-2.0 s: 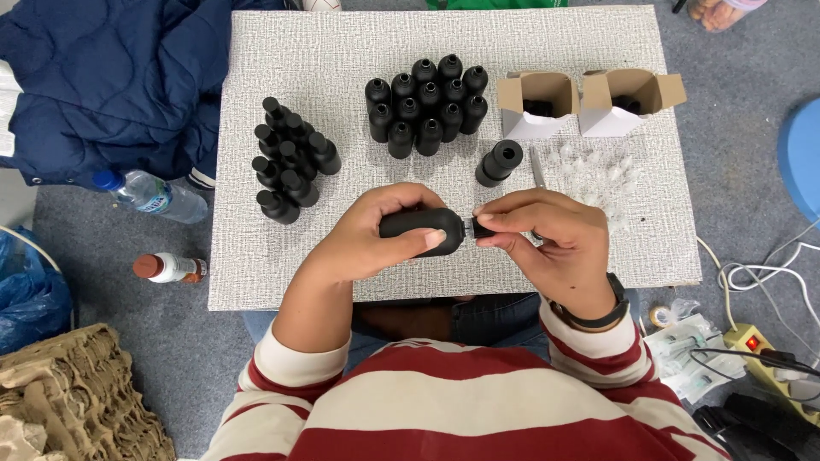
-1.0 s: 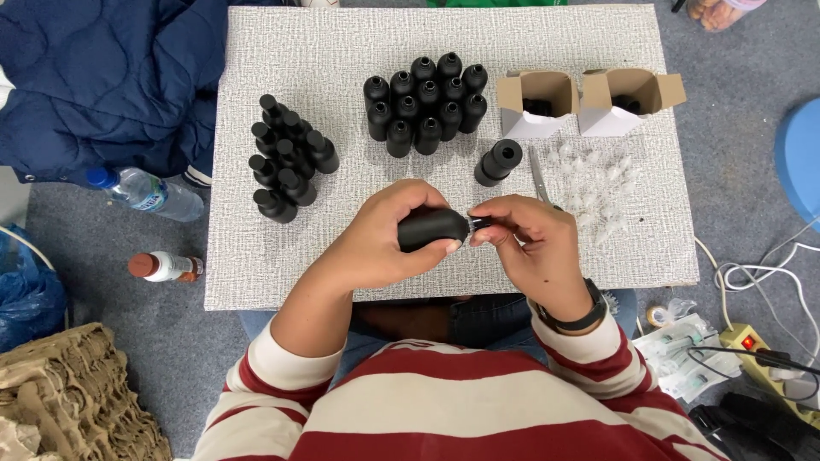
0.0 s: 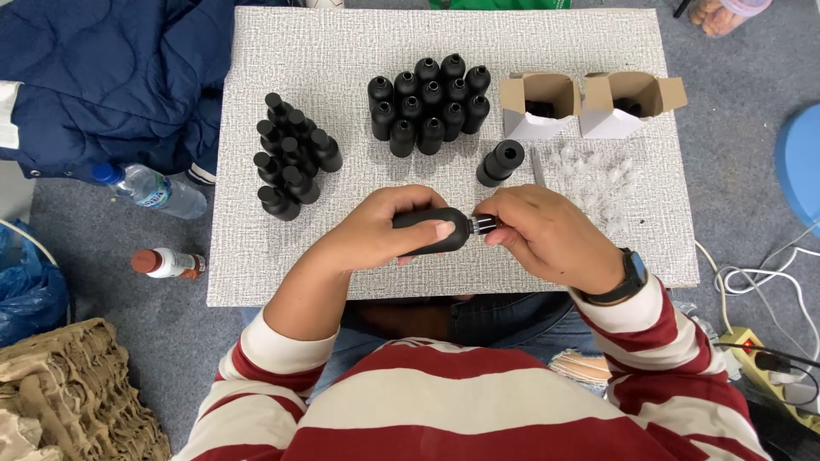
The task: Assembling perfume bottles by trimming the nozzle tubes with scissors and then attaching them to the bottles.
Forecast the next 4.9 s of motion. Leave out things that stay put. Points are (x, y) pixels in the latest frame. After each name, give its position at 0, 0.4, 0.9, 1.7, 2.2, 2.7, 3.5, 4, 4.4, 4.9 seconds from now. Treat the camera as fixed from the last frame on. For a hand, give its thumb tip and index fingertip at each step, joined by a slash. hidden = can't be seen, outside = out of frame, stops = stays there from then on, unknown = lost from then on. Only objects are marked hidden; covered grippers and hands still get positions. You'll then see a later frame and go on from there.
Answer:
matte black perfume bottle: (430, 230) (438, 230) (442, 235) (418, 203) (414, 201) (421, 216) (424, 243) (428, 249) (428, 245) (426, 239)
glossy black collar ring: (484, 224) (489, 225) (485, 229) (466, 190) (463, 195) hidden hidden hidden hidden hidden
black cylindrical pressing tool: (500, 163) (500, 163) (500, 163) (497, 162) (541, 187) (513, 215) (520, 245) (523, 251) (518, 248) (514, 238)
left hand: (438, 227)/(444, 226) (453, 239)/(453, 225) (456, 249)/(452, 230) (435, 223)/(431, 187) (433, 223)/(425, 184) (435, 234)/(429, 208) (438, 266)/(436, 223) (443, 275)/(436, 232) (442, 270)/(435, 224) (438, 266)/(435, 218)
right hand: (483, 231)/(480, 215) (484, 232)/(481, 220) (477, 232)/(480, 230) (494, 184)/(490, 135) (555, 206)/(573, 162) (516, 238)/(540, 190) (490, 275)/(501, 219) (492, 277)/(504, 222) (491, 268)/(505, 219) (491, 257)/(508, 215)

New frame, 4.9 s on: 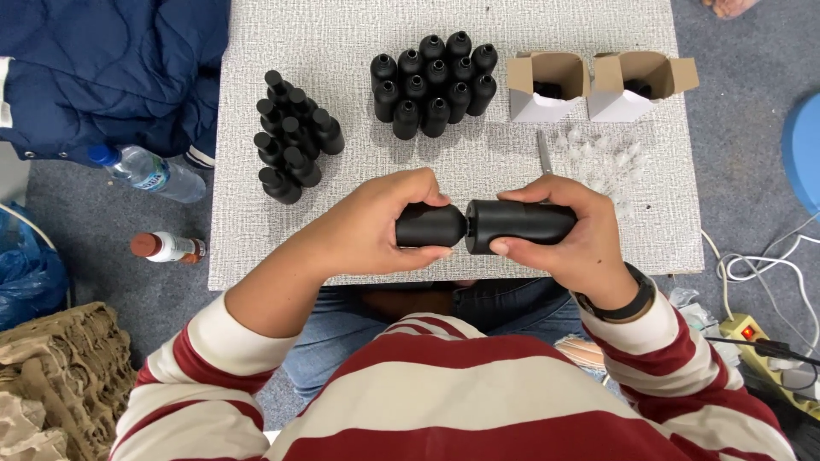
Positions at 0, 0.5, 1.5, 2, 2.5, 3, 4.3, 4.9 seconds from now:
matte black perfume bottle: (429, 225) (422, 222) (436, 257) (443, 251) (443, 243) (456, 225) (449, 249) (443, 232)
black cylindrical pressing tool: (519, 225) (497, 224) (533, 255) (540, 249) (530, 240) (549, 219) (548, 247) (536, 229)
left hand: (441, 253)/(438, 204) (428, 250)/(431, 201) (446, 287)/(442, 260) (448, 284)/(440, 239) (447, 274)/(441, 228) (449, 252)/(457, 211) (455, 281)/(432, 248) (443, 242)/(441, 225)
right hand: (494, 245)/(512, 202) (481, 228)/(487, 206) (505, 287)/(515, 228) (510, 271)/(530, 218) (506, 251)/(525, 215) (526, 234)/(542, 194) (527, 268)/(533, 223) (510, 241)/(522, 195)

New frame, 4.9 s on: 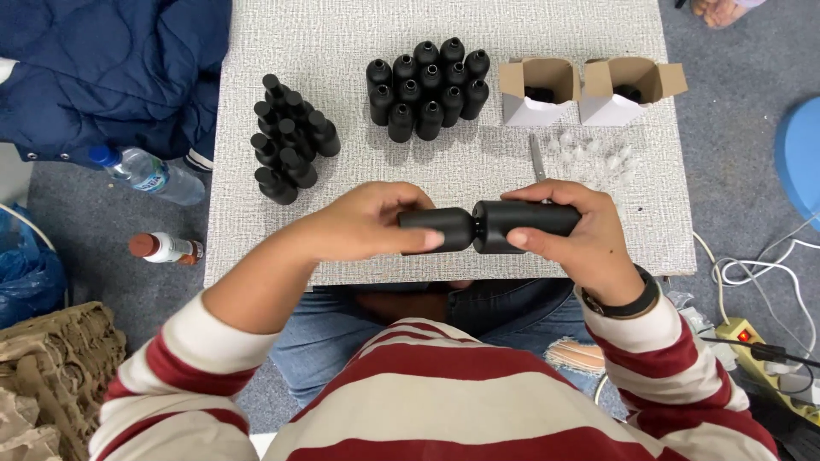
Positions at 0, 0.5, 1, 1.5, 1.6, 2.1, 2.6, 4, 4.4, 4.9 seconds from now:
matte black perfume bottle: (436, 229) (437, 252) (443, 249) (432, 251) (433, 249) (422, 271) (426, 265) (393, 201) (419, 197) (449, 222)
glossy black collar ring: hidden hidden hidden hidden hidden hidden hidden (425, 192) (435, 168) (474, 191)
black cylindrical pressing tool: (527, 225) (533, 252) (534, 248) (496, 249) (497, 247) (493, 259) (496, 256) (493, 188) (484, 153) (490, 154)
left hand: (435, 238)/(435, 222) (458, 270)/(443, 244) (459, 276)/(446, 238) (438, 281)/(443, 232) (432, 264)/(437, 240) (429, 288)/(421, 291) (434, 285)/(429, 271) (404, 224)/(403, 194) (400, 210)/(448, 198) (439, 211)/(476, 238)
right hand: (502, 237)/(514, 193) (505, 272)/(519, 225) (509, 260)/(527, 223) (493, 230)/(486, 234) (496, 231)/(492, 230) (472, 278)/(475, 237) (474, 276)/(481, 240) (489, 195)/(504, 178) (469, 163)/(497, 123) (487, 198)/(460, 180)

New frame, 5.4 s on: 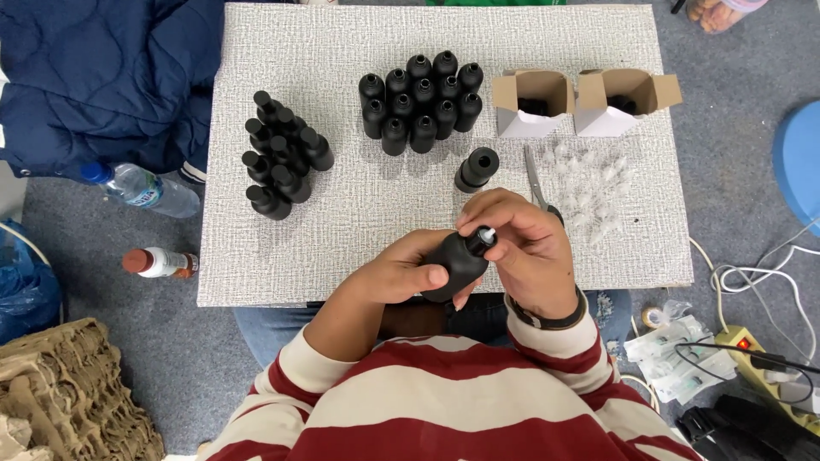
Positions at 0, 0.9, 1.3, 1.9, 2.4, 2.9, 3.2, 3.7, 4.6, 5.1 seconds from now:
matte black perfume bottle: (455, 266) (460, 180) (440, 179) (437, 182) (441, 222) (454, 243) (450, 256) (455, 255) (460, 257) (409, 229)
glossy black collar ring: (480, 241) (439, 164) (404, 160) (402, 162) (423, 187) (437, 207) (439, 219) (449, 221) (448, 221) (409, 196)
left hand: (443, 274)/(478, 269) (442, 191)/(427, 140) (402, 168)/(407, 150) (406, 169)/(400, 157) (427, 196)/(433, 180) (444, 216)/(444, 201) (435, 221)/(453, 209) (455, 271)/(449, 218) (449, 267)/(445, 219) (402, 220)/(414, 210)
right hand: (488, 253)/(470, 232) (442, 201)/(465, 142) (423, 196)/(434, 138) (421, 208)/(433, 149) (455, 234)/(442, 196) (488, 214)/(425, 233) (487, 240)/(431, 240) (481, 267)/(460, 242) (454, 299)/(490, 255) (562, 172)/(559, 176)

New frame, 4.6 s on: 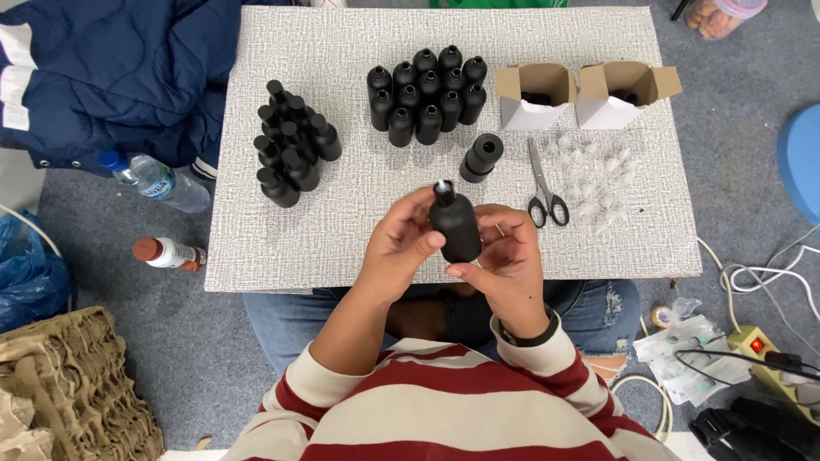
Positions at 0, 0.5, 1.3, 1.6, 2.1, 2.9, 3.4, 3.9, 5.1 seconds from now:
matte black perfume bottle: (455, 227) (408, 213) (409, 204) (409, 203) (411, 205) (410, 203) (410, 202) (411, 202) (405, 207)
glossy black collar ring: (443, 192) (409, 181) (414, 177) (415, 176) (416, 178) (415, 176) (416, 175) (417, 175) (408, 179)
small black spray button: hidden hidden hidden hidden hidden hidden (532, 77) (536, 85) (518, 156)
left hand: (444, 236)/(441, 191) (402, 203)/(414, 195) (400, 190)/(425, 193) (401, 189)/(426, 191) (400, 187)/(427, 193) (400, 187)/(426, 192) (401, 186)/(427, 190) (401, 187)/(427, 191) (396, 194)/(420, 194)
right hand: (450, 267)/(484, 225) (553, 150)/(550, 154) (530, 95)/(520, 86) (529, 91)/(519, 88) (528, 90)/(525, 93) (524, 85)/(529, 95) (535, 83)/(527, 70) (532, 93)/(534, 79) (528, 168)/(524, 142)

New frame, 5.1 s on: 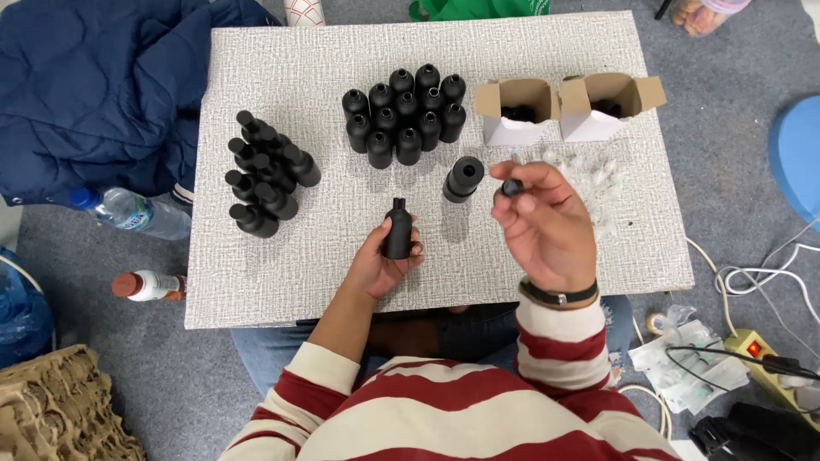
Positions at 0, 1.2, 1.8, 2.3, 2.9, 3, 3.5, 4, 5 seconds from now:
matte black perfume bottle: (397, 233) (424, 278) (426, 280) (423, 280) (422, 286) (422, 287) (424, 285) stops
glossy black collar ring: (398, 204) (463, 267) (466, 270) (463, 268) (462, 278) (463, 278) (467, 277) (467, 275) (469, 263)
small black spray button: (511, 187) (499, 260) (503, 258) (498, 253) (499, 258) (499, 263) (492, 267) (487, 271) (485, 252)
left hand: (386, 220)/(412, 218) (429, 295)/(435, 250) (428, 293)/(439, 255) (425, 295)/(435, 256) (427, 297)/(437, 260) (427, 297)/(438, 260) (430, 298)/(439, 260) (435, 296)/(440, 261) (432, 276)/(440, 259)
right hand: (523, 200)/(517, 171) (508, 268)/(508, 245) (521, 262)/(512, 243) (514, 264)/(507, 241) (512, 264)/(510, 244) (509, 267)/(509, 242) (505, 272)/(506, 255) (495, 272)/(498, 259) (497, 256)/(500, 248)

